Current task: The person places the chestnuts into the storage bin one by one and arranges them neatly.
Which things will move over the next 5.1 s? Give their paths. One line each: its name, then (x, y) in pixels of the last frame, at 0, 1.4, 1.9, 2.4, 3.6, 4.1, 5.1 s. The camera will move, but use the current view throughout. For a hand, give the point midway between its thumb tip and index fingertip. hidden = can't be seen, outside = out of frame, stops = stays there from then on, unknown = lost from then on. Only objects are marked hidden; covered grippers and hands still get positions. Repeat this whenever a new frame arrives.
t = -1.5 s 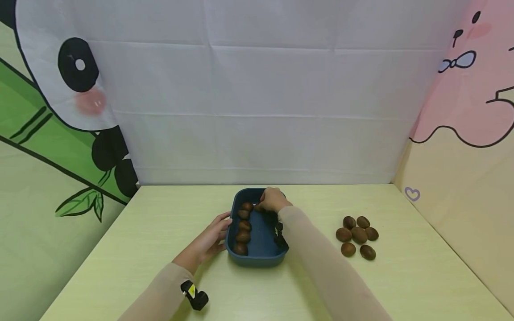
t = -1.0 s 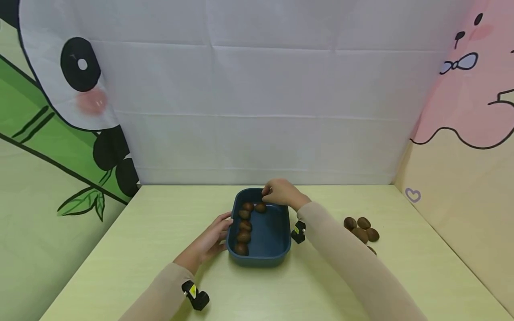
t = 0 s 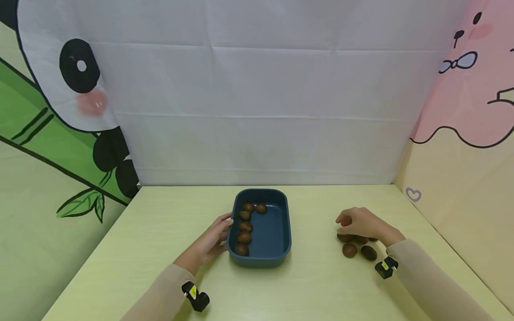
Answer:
brown chestnut: (345, 237) (316, 211) (276, 200) (261, 209) (261, 217) stops
right hand: (329, 227) (305, 212) (265, 201) (248, 205) (251, 209) (273, 207) (338, 245)

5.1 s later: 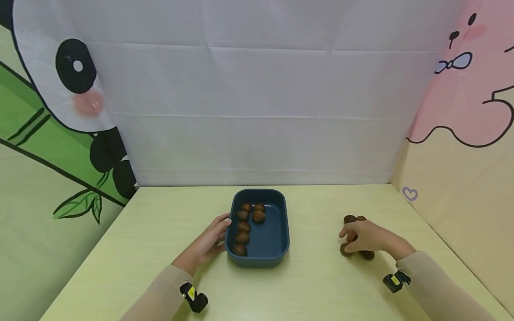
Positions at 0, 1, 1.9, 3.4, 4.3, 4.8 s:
brown chestnut: (346, 249) (340, 240) (282, 218) (258, 228) stops
right hand: (335, 243) (328, 240) (270, 220) (250, 226) (285, 222) (334, 233)

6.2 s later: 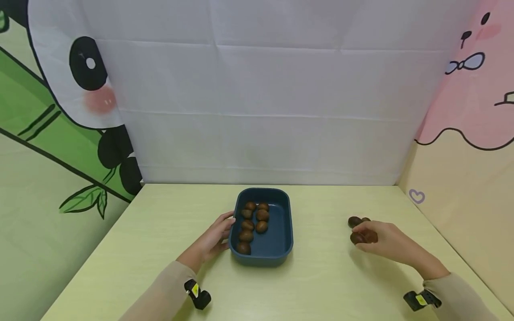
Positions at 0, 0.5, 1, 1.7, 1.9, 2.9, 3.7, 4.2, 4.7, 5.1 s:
brown chestnut: (357, 238) (317, 225) (276, 230) (262, 238) stops
brown chestnut: (361, 236) (361, 236) (361, 236) (361, 236) (361, 236) (361, 236) (361, 236) (362, 238) (357, 238) (341, 230)
right hand: (345, 238) (307, 226) (266, 231) (253, 238) (254, 238) (277, 224) (343, 232) (350, 238) (345, 238) (329, 230)

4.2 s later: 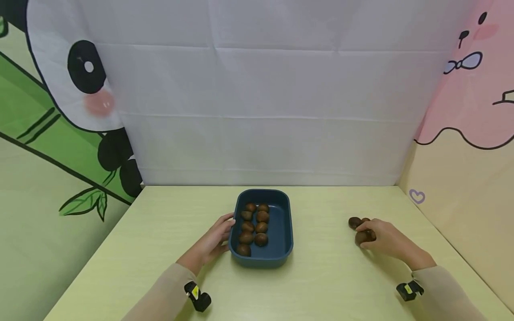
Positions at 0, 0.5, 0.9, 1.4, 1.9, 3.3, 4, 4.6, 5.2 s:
brown chestnut: (362, 238) (358, 238) (341, 231) (302, 227) (268, 244) (259, 252) stops
right hand: (351, 238) (346, 239) (330, 231) (291, 230) (259, 246) (259, 244) (314, 212) (343, 218) (341, 220)

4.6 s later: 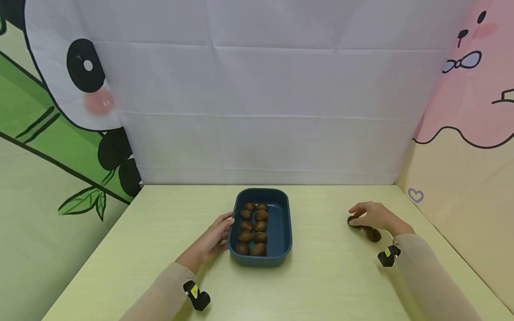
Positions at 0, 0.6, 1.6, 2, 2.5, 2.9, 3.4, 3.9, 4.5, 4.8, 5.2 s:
dark brown chestnut: (353, 221) (352, 220) (305, 205) (281, 209) (272, 222) (273, 225) stops
right hand: (341, 217) (339, 219) (294, 207) (271, 211) (263, 224) (263, 226) (261, 221) (289, 208) (346, 218) (354, 223) (354, 221)

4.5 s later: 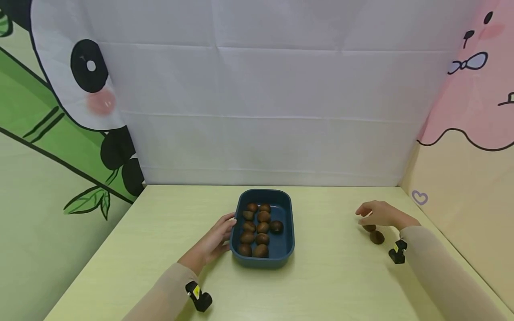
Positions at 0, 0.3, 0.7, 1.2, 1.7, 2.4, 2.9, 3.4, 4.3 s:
brown chestnut: (369, 226) (368, 224) (368, 224) (354, 216) (323, 212) (276, 230) (275, 237) stops
right hand: (349, 219) (357, 224) (357, 222) (342, 217) (312, 213) (268, 229) (265, 237) (266, 238) (296, 223)

